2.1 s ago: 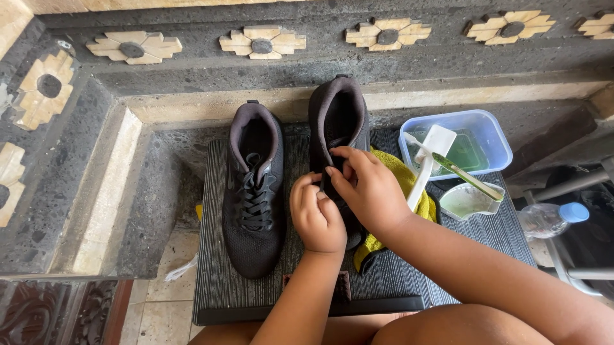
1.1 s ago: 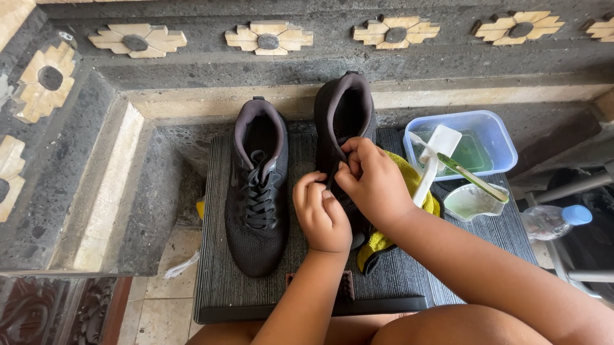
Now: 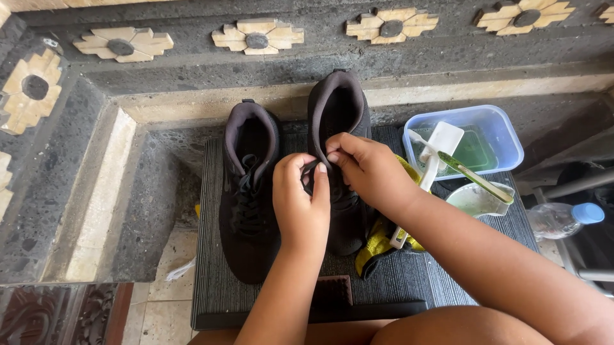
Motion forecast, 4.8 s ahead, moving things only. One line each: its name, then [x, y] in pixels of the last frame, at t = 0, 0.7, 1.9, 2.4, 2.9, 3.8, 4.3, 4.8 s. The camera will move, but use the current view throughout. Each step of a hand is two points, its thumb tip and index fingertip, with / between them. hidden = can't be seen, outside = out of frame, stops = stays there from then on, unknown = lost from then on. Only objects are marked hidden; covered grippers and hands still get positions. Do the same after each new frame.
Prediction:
black sneaker with laces: [339, 159] [338, 159] [339, 159] [338, 154] [345, 135] stops
left hand: [319, 166]/[311, 161] [314, 166]/[311, 162] [334, 180]/[330, 180] [322, 176]/[319, 180] [327, 160]/[323, 163] [364, 205]/[323, 166] [364, 206]/[324, 167] [373, 202]/[309, 168]
right hand: [334, 151]/[329, 153] [339, 152]/[331, 153] [347, 168]/[347, 169] [352, 164]/[348, 166] [356, 145]/[356, 147] [347, 140]/[347, 142] [352, 158]/[354, 159] [354, 139]/[355, 149]

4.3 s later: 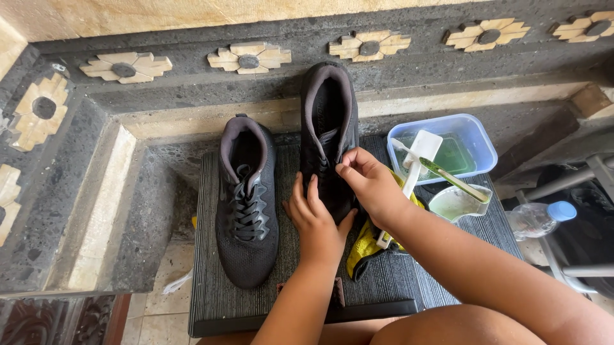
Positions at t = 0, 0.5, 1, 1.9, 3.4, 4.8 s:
left hand: [353, 213]/[314, 176] [359, 208]/[299, 178] [352, 215]/[308, 175] stops
right hand: [338, 167]/[340, 169] [339, 149]/[341, 159] [342, 163]/[344, 167] [340, 173]/[345, 180] [337, 155]/[344, 152] [344, 193]/[347, 193]

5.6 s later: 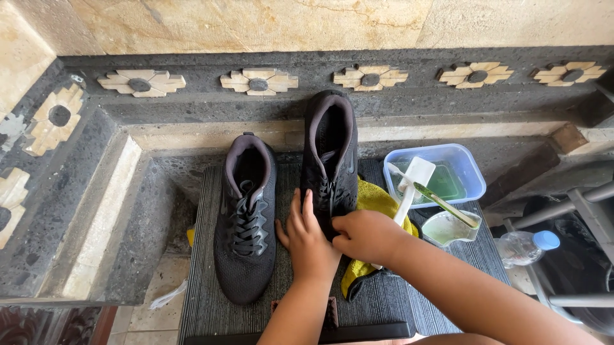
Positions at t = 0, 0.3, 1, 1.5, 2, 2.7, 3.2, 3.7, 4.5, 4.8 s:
left hand: [332, 230]/[306, 191] [339, 231]/[307, 191] [349, 231]/[308, 193] [349, 226]/[308, 193] [349, 230]/[308, 192] [349, 228]/[309, 193] [351, 232]/[309, 193] [350, 234]/[309, 194] [347, 231]/[310, 194] [350, 224]/[303, 195]
right hand: [339, 236]/[346, 241] [339, 230]/[349, 234] [343, 177]/[349, 184] [361, 181]/[362, 187] [348, 179]/[348, 177] [349, 190]/[347, 193] [324, 187]/[334, 175] [327, 178]/[329, 169] [334, 186]/[332, 182] [334, 192]/[332, 189]

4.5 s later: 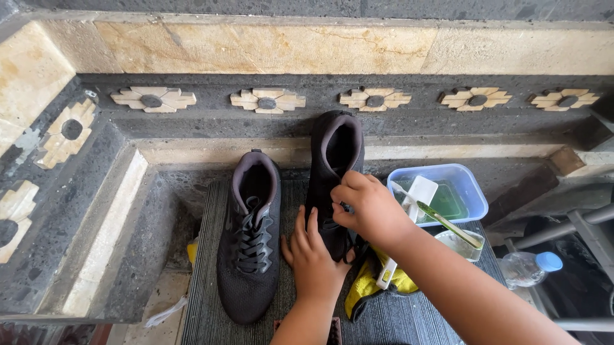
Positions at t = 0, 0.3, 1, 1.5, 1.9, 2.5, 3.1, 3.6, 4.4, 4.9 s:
left hand: [350, 249]/[315, 212] [355, 242]/[309, 213] [350, 254]/[307, 215] [349, 254]/[309, 215] [353, 247]/[307, 218] [351, 254]/[307, 217] [354, 250]/[307, 216] [350, 253]/[306, 217] [341, 245]/[307, 214] [330, 239]/[305, 215]
right hand: [339, 204]/[337, 201] [339, 211]/[338, 208] [317, 205]/[329, 194] [329, 212]/[327, 205] [329, 227]/[325, 229] [309, 219]/[325, 198] [324, 227]/[325, 228] [311, 217]/[327, 207] [326, 237]/[336, 239] [334, 263]/[339, 260]

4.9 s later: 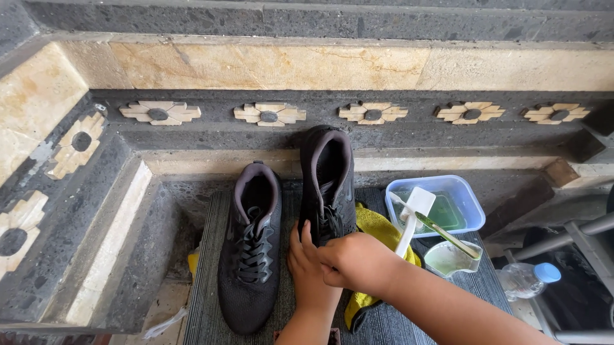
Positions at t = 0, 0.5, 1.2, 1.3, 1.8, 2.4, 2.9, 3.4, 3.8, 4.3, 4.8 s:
left hand: [330, 249]/[306, 225] [353, 263]/[307, 226] [346, 259]/[307, 227] [343, 256]/[307, 226] [321, 250]/[305, 226] [319, 250]/[306, 224] [316, 251]/[308, 224] [344, 251]/[309, 222] [353, 264]/[309, 224] stops
right hand: [335, 273]/[339, 270] [320, 238]/[334, 242] [319, 231]/[334, 241] [321, 236]/[336, 247] [323, 279]/[334, 280] [323, 288]/[337, 288] [325, 296]/[338, 296] [326, 251]/[336, 249] [321, 217]/[334, 193] [331, 210]/[339, 199] [324, 211]/[332, 200]

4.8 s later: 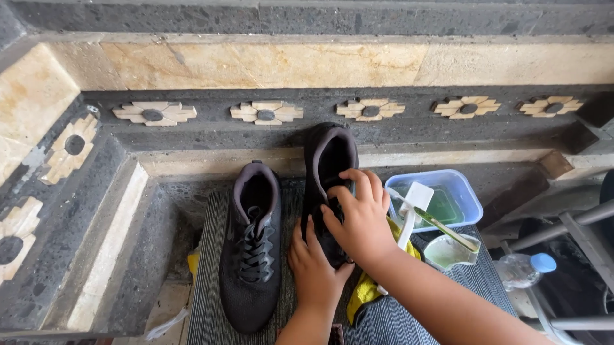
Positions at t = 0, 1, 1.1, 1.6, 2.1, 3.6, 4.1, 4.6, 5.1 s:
left hand: [355, 259]/[309, 220] [354, 259]/[310, 223] [354, 261]/[309, 224] [356, 259]/[310, 224] [354, 261]/[311, 223] [354, 255]/[311, 221] [354, 258]/[310, 221] [342, 249]/[312, 222] [332, 243]/[316, 221]
right hand: [324, 207]/[332, 197] [330, 208]/[333, 206] [330, 208]/[333, 206] [330, 209]/[335, 207] [330, 215]/[335, 210] [338, 232]/[326, 231] [339, 236]/[329, 235] [333, 248]/[327, 243] [330, 262]/[321, 252]

